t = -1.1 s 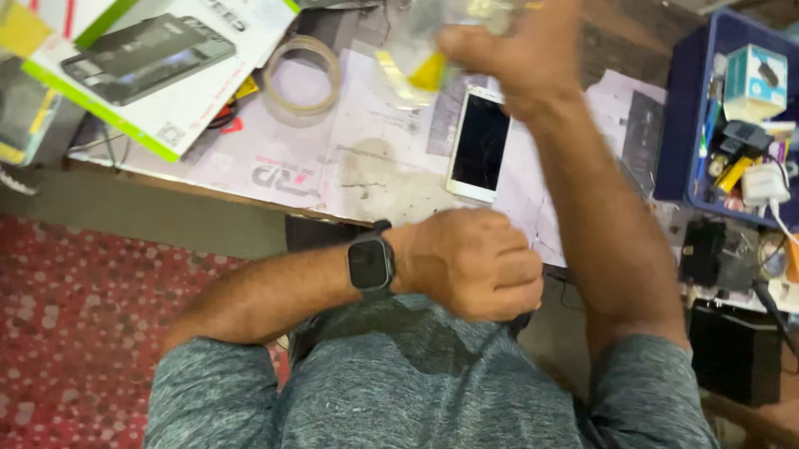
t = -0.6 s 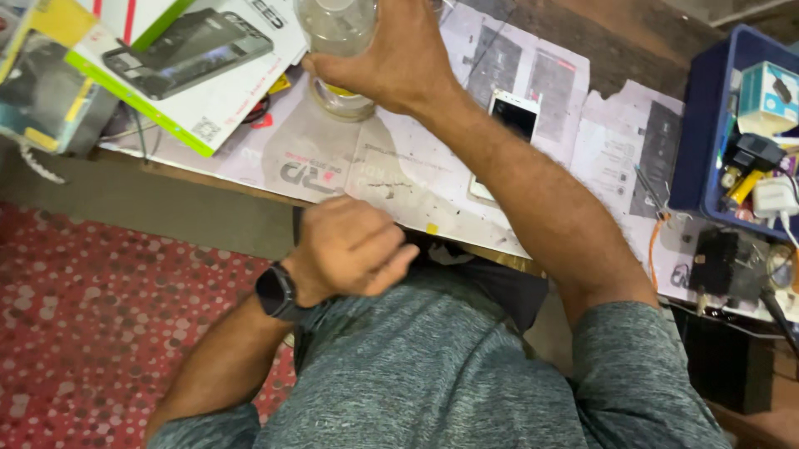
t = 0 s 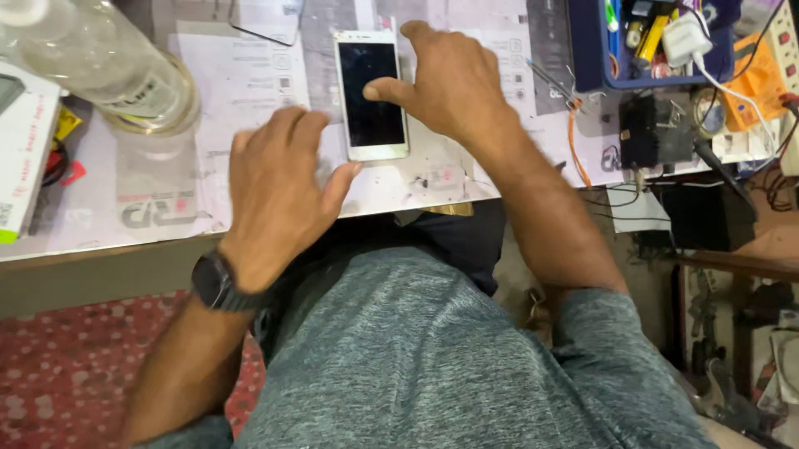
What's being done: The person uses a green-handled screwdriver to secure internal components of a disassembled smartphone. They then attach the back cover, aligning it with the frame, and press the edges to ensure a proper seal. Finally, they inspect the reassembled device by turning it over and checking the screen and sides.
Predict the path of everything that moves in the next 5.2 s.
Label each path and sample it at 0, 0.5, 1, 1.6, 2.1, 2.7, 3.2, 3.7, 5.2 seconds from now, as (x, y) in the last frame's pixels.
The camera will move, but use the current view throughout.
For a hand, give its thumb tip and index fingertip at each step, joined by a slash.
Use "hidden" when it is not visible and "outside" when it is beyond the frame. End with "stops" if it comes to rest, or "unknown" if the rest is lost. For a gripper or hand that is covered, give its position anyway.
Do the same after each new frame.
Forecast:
white and gold smartphone: (371, 95) (347, 90) (337, 79) (352, 118) (351, 115) (333, 128) (259, 156) (252, 159) (413, 109)
left hand: (348, 167)/(325, 128) (364, 146)/(358, 113) (361, 143)/(345, 123) (340, 135)/(332, 91) (340, 133)/(334, 100) (317, 140)/(318, 84) (215, 147)/(291, 95) (199, 149)/(282, 116) (384, 88)/(386, 91)
right hand: (364, 95)/(400, 35) (331, 94)/(365, 54) (330, 108)/(373, 70) (365, 144)/(410, 120) (369, 140)/(397, 113) (340, 168)/(360, 129) (293, 25)/outside unknown

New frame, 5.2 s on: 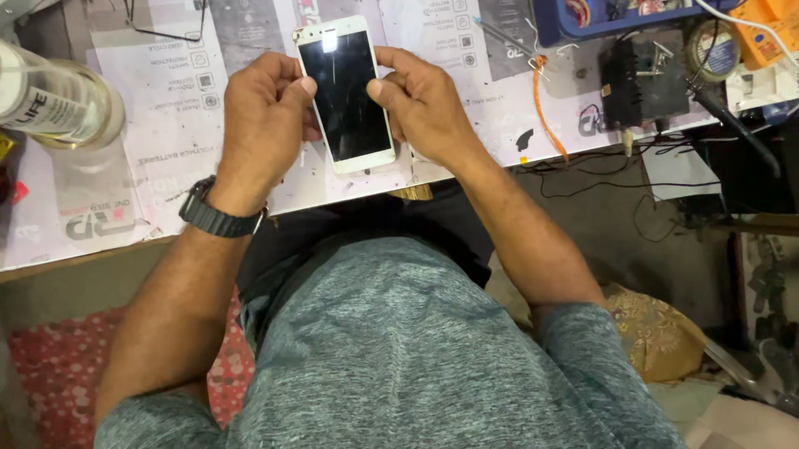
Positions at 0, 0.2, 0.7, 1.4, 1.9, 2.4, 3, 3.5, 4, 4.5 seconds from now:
left hand: (311, 78)/(316, 81) (306, 81)/(314, 91) (312, 91)/(309, 86) (316, 91)/(309, 83) stops
right hand: (374, 89)/(365, 55) (378, 88)/(364, 59) (382, 95)/(385, 67) (395, 84)/(401, 73) (389, 88)/(395, 82) stops

